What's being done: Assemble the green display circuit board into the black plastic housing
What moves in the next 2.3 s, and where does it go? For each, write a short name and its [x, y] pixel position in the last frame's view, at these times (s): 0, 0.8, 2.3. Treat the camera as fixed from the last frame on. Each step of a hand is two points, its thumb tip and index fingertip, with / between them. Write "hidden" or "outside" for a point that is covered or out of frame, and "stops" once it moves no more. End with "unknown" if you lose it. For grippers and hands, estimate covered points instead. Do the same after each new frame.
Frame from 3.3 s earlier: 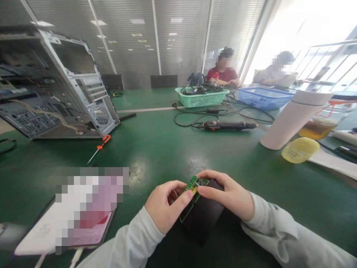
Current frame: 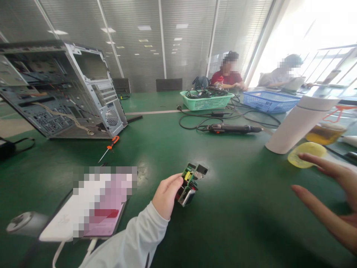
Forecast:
green display circuit board: [190, 184] [196, 190] [211, 184]
left hand: [186, 177]/[189, 177] [196, 195]/[198, 176] [194, 187]/[192, 182]
right hand: [287, 186]/[292, 152] [204, 191]/[201, 180] [214, 169]/[205, 185]

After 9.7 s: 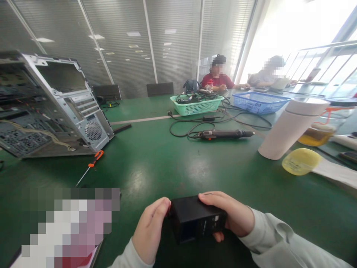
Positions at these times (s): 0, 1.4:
black plastic housing: [197, 217] [201, 226]
left hand: [169, 198]/[172, 212] [183, 212]/[178, 211]
right hand: [196, 194]/[194, 211] [196, 207]/[198, 206]

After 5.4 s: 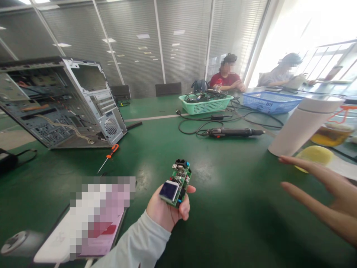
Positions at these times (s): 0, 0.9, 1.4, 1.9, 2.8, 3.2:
green display circuit board: [176, 183] [192, 192] [205, 218] [208, 205] [206, 205] [211, 202]
left hand: [174, 180]/[193, 191] [194, 198]/[192, 190] [205, 227]/[202, 208] [205, 221]/[200, 191] [199, 207]/[204, 193] [204, 215]/[196, 181]
right hand: [277, 185]/[270, 157] [218, 191]/[210, 172] [211, 225]/[201, 201] [213, 211]/[207, 197] [215, 209]/[205, 193] [213, 203]/[206, 198]

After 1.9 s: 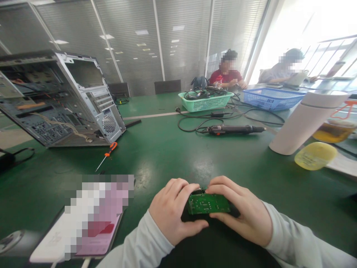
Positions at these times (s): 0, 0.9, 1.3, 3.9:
left hand: [204, 220]/[199, 189] [198, 205]/[203, 191] [203, 214]/[195, 179] [182, 185]/[187, 183]
right hand: [212, 210]/[207, 196] [214, 207]/[204, 191] [212, 201]/[205, 196] unknown

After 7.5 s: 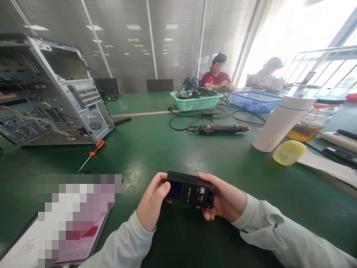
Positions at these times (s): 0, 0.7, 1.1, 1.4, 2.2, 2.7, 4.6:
green display circuit board: [184, 191] [190, 182] [190, 181] [188, 182] [179, 192] [159, 174] [169, 177]
black plastic housing: [190, 191] [192, 184] [194, 183] [197, 187] [196, 206] [199, 172] outside
left hand: [171, 181]/[173, 184] [179, 192]/[176, 180] [177, 187]/[175, 180] [176, 183]/[174, 181] [175, 185]/[181, 190] [154, 171]/[168, 174] [165, 179]/[181, 176]
right hand: [197, 173]/[193, 192] [192, 193]/[194, 173] [193, 189]/[195, 172] [192, 190]/[194, 175] [191, 197]/[187, 178] [198, 167]/[203, 168] unknown

